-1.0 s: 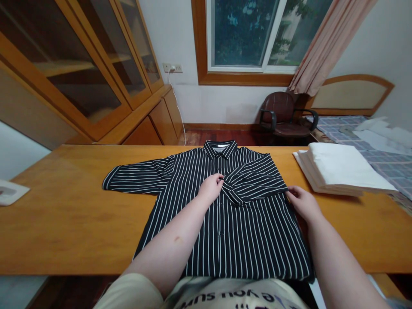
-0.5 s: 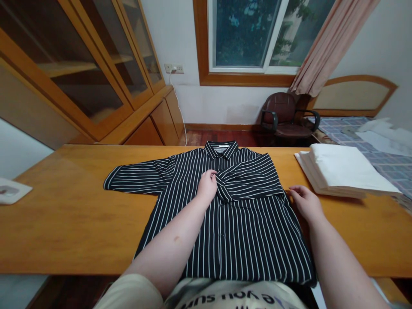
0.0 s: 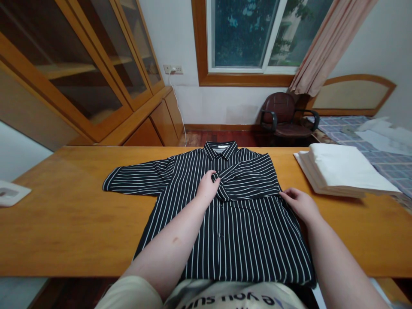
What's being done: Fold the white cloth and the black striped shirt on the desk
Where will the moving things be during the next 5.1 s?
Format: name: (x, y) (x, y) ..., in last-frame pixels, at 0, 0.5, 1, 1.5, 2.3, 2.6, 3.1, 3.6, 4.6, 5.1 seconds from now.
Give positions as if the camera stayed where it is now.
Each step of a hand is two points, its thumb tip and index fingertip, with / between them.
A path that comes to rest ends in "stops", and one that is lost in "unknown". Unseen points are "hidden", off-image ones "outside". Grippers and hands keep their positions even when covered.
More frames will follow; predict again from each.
left hand: (217, 178)/(216, 172) (213, 179)/(216, 171) (230, 189)/(229, 177) (226, 184)/(221, 173) (223, 186)/(225, 178) (223, 185)/(225, 177) (227, 185)/(228, 177) (234, 195)/(231, 179) unknown
right hand: (281, 194)/(283, 197) (281, 195)/(284, 197) (277, 194)/(276, 186) (261, 184)/(261, 172) (252, 164)/(253, 156) (271, 158)/(272, 154) (271, 175)/(273, 166) (269, 175)/(271, 165) (260, 162)/(266, 156) (231, 178)/(234, 169)

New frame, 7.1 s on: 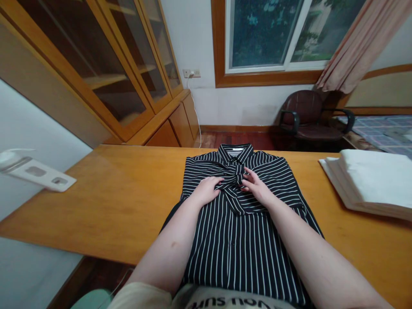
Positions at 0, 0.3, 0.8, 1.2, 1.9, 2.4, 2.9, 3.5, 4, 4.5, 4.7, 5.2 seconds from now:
left hand: (219, 190)/(225, 181) (210, 191)/(215, 193) (194, 178)/(188, 170) (187, 174)/(184, 171) (185, 178)/(183, 174) (181, 177)/(182, 180) (180, 188)/(180, 184) (201, 178)/(196, 166) (200, 177)/(194, 167) (206, 167)/(200, 160) (207, 167)/(200, 159) unknown
right hand: (243, 180)/(243, 167) (240, 185)/(236, 185) (236, 198)/(235, 200) (236, 204)/(235, 204) (238, 191)/(234, 190) (237, 196)/(238, 200) (238, 201)/(239, 205) (237, 195)/(235, 193) (242, 194)/(240, 193) (240, 192)/(241, 194) (240, 192)/(241, 194) (243, 189)/(244, 191)

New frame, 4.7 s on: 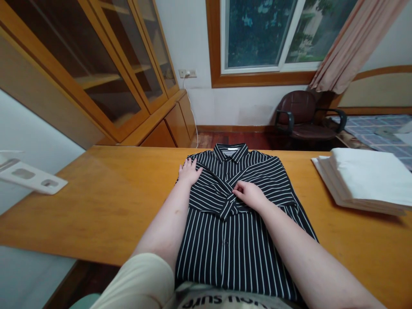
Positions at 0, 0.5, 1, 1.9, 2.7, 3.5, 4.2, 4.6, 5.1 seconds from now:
right hand: (234, 191)/(236, 193) (238, 188)/(238, 190) (233, 192)/(238, 194) (240, 183)/(243, 190) (233, 188)/(237, 194) (237, 188)/(239, 192) (235, 184)/(237, 183) (227, 196)/(224, 183) (243, 179)/(253, 170)

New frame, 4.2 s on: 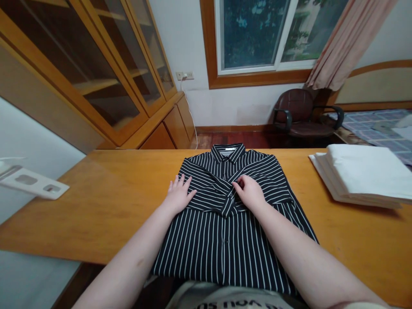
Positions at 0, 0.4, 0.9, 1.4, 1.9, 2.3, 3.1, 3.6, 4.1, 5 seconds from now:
black striped shirt: (228, 215) (228, 215) (230, 214) (231, 215) (231, 215) (231, 214) (231, 213) (231, 215) (233, 214) (237, 219)
left hand: (196, 189)/(191, 177) (200, 179)/(195, 169) (201, 172)/(196, 163) (202, 170)/(195, 162) (203, 170)/(196, 162) (193, 164)/(184, 158) (191, 164)/(190, 164) (195, 157)/(190, 152) (191, 151)/(189, 151) (200, 179)/(202, 170)
right hand: (234, 184)/(236, 182) (226, 196)/(224, 183) (242, 178)/(251, 169) (258, 170)/(266, 163) (260, 168)/(265, 160) (264, 166)/(269, 159) (273, 160)/(278, 162) (271, 156)/(275, 159) (282, 148)/(281, 148) (271, 179)/(270, 168)

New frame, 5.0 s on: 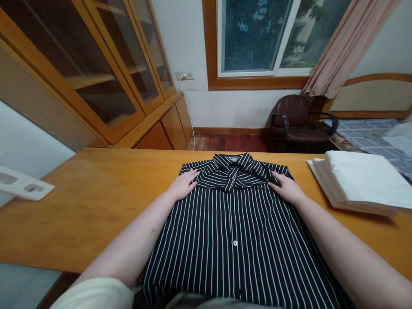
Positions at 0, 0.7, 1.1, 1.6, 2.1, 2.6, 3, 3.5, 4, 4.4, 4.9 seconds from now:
left hand: (197, 182)/(200, 173) (191, 168)/(195, 167) (181, 167)/(185, 166) (189, 191)/(191, 188) (193, 191)/(194, 176) (209, 182)/(205, 171) (215, 185)/(218, 180) (214, 183)/(209, 168) (219, 186)/(214, 166) (216, 184)/(221, 184) (218, 186)/(215, 168)
right hand: (270, 184)/(269, 172) (284, 170)/(281, 170) (303, 168)/(299, 170) (291, 173)/(288, 187) (278, 180)/(275, 176) (265, 183)/(268, 173) (255, 192)/(250, 184) (251, 199)/(245, 187) (246, 206)/(240, 191) (245, 209)/(239, 187) (258, 184)/(265, 169)

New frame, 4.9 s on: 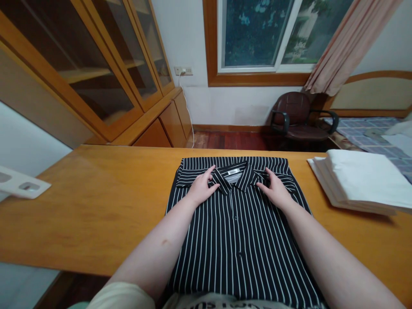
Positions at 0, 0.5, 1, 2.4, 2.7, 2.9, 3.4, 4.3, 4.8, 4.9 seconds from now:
left hand: (217, 184)/(215, 166) (218, 185)/(219, 182) (212, 185)/(218, 182) (188, 173)/(184, 173) (182, 175)/(177, 180) (183, 175)/(179, 179) (178, 176)/(177, 179) (191, 172)/(185, 164) (203, 181)/(198, 168) (204, 184)/(202, 168)
right hand: (258, 182)/(265, 167) (257, 186)/(260, 168) (257, 188)/(253, 180) (285, 179)/(296, 184) (289, 178)/(291, 183) (292, 176)/(293, 179) (293, 179)/(296, 183) (285, 175)/(287, 170) (269, 185)/(272, 172) (271, 184)/(270, 173)

